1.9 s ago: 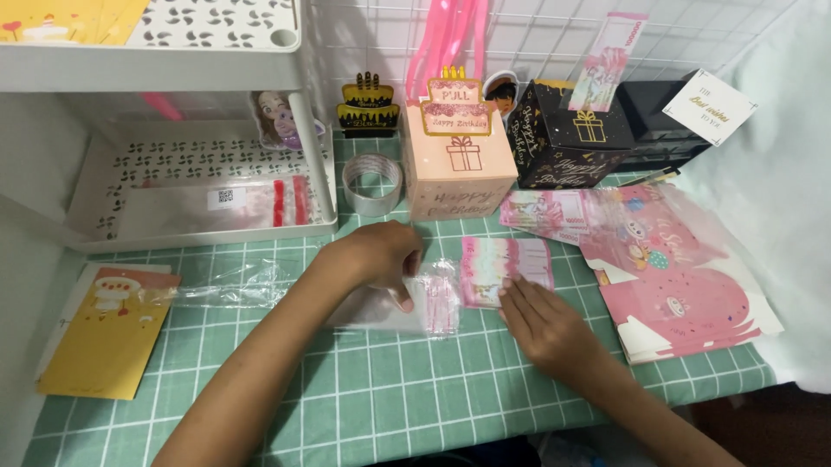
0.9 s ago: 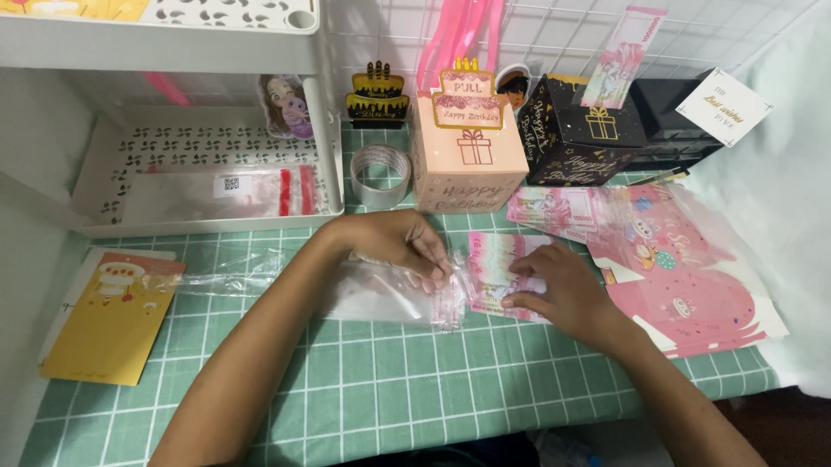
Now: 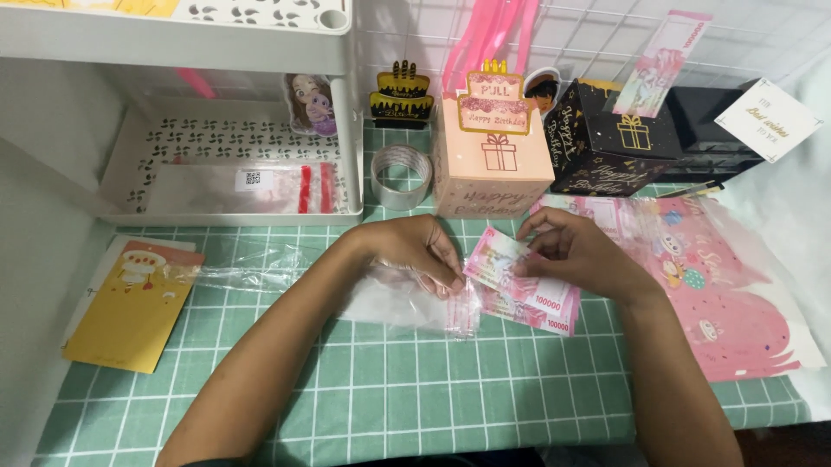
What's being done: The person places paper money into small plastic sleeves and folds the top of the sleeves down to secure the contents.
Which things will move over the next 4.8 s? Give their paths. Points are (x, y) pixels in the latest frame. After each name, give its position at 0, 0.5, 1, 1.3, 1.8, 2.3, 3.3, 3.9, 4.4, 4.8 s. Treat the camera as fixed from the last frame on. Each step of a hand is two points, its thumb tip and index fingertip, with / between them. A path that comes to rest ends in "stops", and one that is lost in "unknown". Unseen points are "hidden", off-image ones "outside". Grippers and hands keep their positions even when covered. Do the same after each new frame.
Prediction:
pink 100000 banknote: (514, 270) (515, 280) (509, 287) (511, 284) (501, 293) (495, 290) (484, 293) (471, 289) (464, 288) (451, 288)
right hand: (521, 274)/(519, 241) (520, 283)/(519, 250) (502, 279)/(493, 260) (502, 277)/(494, 257) (493, 288)/(484, 254) (526, 292)/(515, 252) (515, 293)/(510, 268) (512, 282)/(506, 260) (512, 283)/(510, 267) (505, 288)/(501, 280)

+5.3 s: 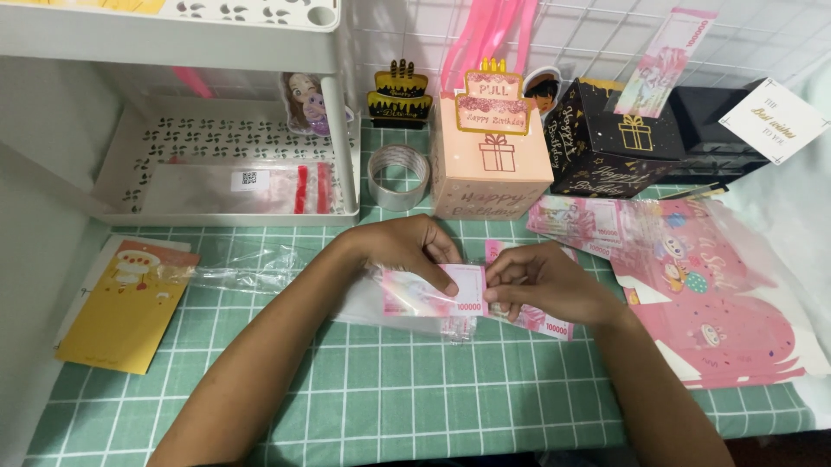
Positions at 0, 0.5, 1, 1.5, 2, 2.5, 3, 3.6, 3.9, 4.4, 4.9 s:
pink 100000 banknote: (434, 291) (419, 291) (413, 291) (408, 291) (418, 284) (419, 284) (432, 279) (423, 284) (421, 282) (416, 285) (416, 286)
clear plastic sleeve: (403, 291) (406, 291) (406, 291) (406, 290) (416, 286) (417, 286) (429, 280) (422, 286) stops
right hand: (486, 298)/(482, 289) (468, 294)/(471, 285) (467, 301)/(463, 288) (464, 301)/(457, 289) (473, 285)/(465, 273) (474, 279)/(466, 277) (483, 274)/(481, 270) (476, 279)/(470, 271) (473, 283)/(473, 267) (469, 289)/(464, 274) (472, 279)/(499, 260)

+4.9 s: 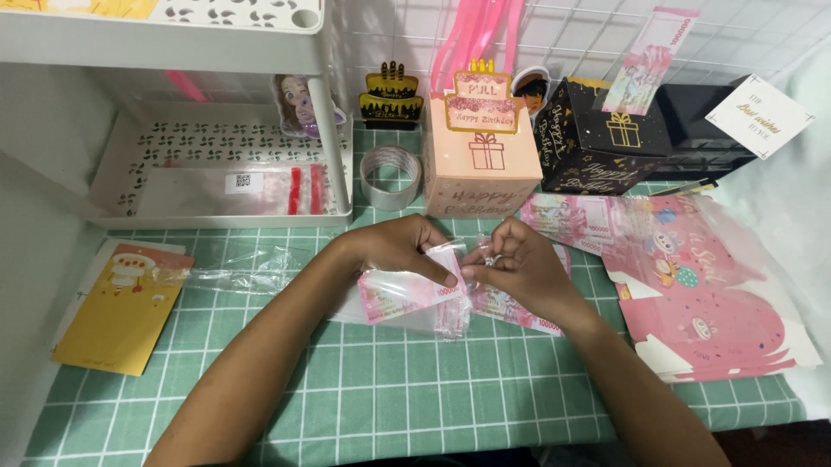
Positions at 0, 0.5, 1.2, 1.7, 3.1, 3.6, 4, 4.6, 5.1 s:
pink 100000 banknote: (410, 285) (429, 274) (571, 217) (548, 216) (560, 215) stops
clear plastic sleeve: (410, 285) (429, 274) (571, 217) (551, 216) (563, 215) stops
pink 100000 banknote: hidden hidden (524, 272) (524, 272) (522, 285) (526, 284) (526, 272) (494, 281) (490, 285)
left hand: (452, 279)/(458, 268) (453, 284)/(446, 276) (452, 283)/(460, 277) (453, 282)/(460, 276) (415, 308)/(419, 274) (413, 293)/(421, 278) (430, 285)/(438, 274) stops
right hand: (464, 276)/(490, 257) (475, 260)/(508, 221) (624, 224)/(650, 212) (568, 244)/(576, 218) (512, 310)/(520, 281) (525, 273)/(523, 261) (518, 253)/(513, 254) (495, 261)/(499, 252) (489, 270)/(491, 256)

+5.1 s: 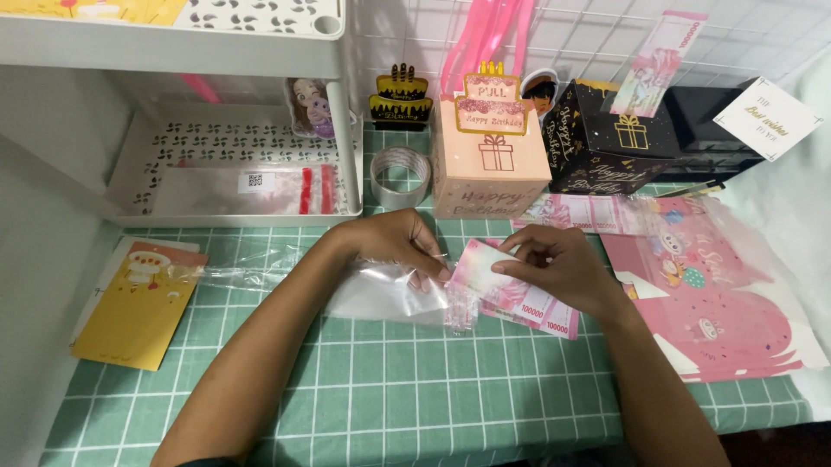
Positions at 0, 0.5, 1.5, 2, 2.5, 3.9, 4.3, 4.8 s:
pink 100000 banknote: (501, 280) (484, 295) (461, 270) (459, 241) (452, 247) (442, 258) stops
clear plastic sleeve: (396, 288) (396, 289) (402, 280) (411, 263) (410, 268) (423, 271) (426, 273) (432, 269)
left hand: (444, 279)/(446, 273) (444, 282)/(446, 275) (449, 272)/(454, 263) (450, 245)/(453, 241) (456, 247)/(458, 242) (458, 264)/(468, 243) (466, 260)/(477, 239) (462, 266)/(473, 241)
right hand: (500, 266)/(502, 253) (476, 282)/(472, 270) (478, 264)/(484, 243) (501, 221)/(508, 214) (502, 224)/(499, 221) (491, 238)/(490, 230) (481, 247)/(486, 234) (483, 241)/(489, 231)

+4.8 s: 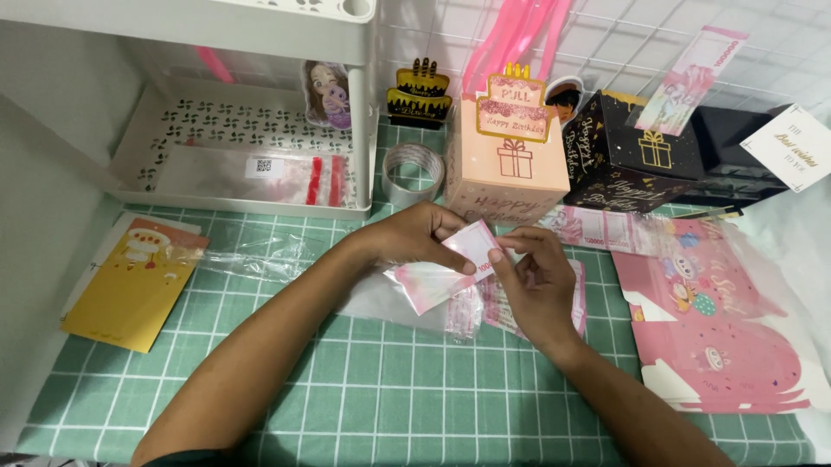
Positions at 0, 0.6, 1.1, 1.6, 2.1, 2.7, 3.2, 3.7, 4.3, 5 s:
pink 100000 banknote: (447, 267) (442, 275) (437, 278) (431, 287) (433, 285) (433, 290) (440, 277) (442, 275) (465, 270) (581, 230)
clear plastic sleeve: (438, 272) (435, 279) (433, 280) (431, 287) (433, 285) (433, 290) (440, 277) (442, 275) (465, 270) (584, 230)
left hand: (469, 272)/(482, 247) (474, 272)/(486, 250) (473, 270)/(486, 250) (482, 269)/(491, 248) (473, 269)/(488, 237) (473, 275)/(487, 241) (477, 258)/(491, 239) (477, 257)/(490, 241) (480, 260)/(487, 234) (461, 291)/(460, 275)
right hand: (494, 248)/(500, 239) (496, 252)/(490, 244) (488, 257)/(487, 244) (476, 266)/(477, 249) (477, 263)/(485, 242) (477, 266)/(485, 257) (484, 257)/(490, 251) (485, 255)/(497, 247) (513, 257)/(542, 223) (639, 232)/(670, 224)

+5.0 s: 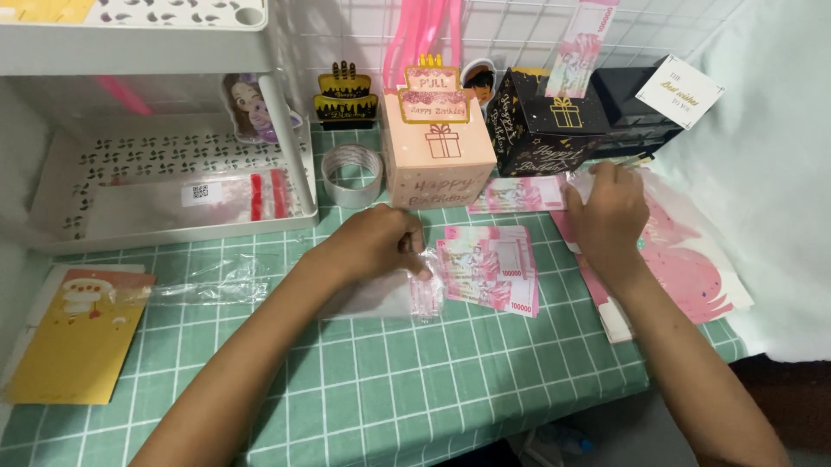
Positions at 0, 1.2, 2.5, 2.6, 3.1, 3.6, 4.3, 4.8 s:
pink 100000 banknote: (483, 257) (486, 250) (457, 222) (462, 210) (456, 234) (451, 254) (444, 261) (431, 263)
clear plastic sleeve: (379, 296) (361, 281) (357, 285) stops
left hand: (420, 273)/(416, 258) (400, 254)/(406, 247) (400, 266)/(410, 239) (399, 265)/(409, 236) (401, 265)/(411, 234) (402, 265)/(412, 234) (406, 266)/(417, 236) (403, 276)/(418, 242)
right hand: (569, 189)/(592, 176) (478, 243)/(475, 241) (469, 227)/(467, 222) (472, 221)/(472, 223) (465, 235)/(454, 200) (454, 255)/(441, 225) (462, 258)/(446, 221) (456, 257)/(446, 236)

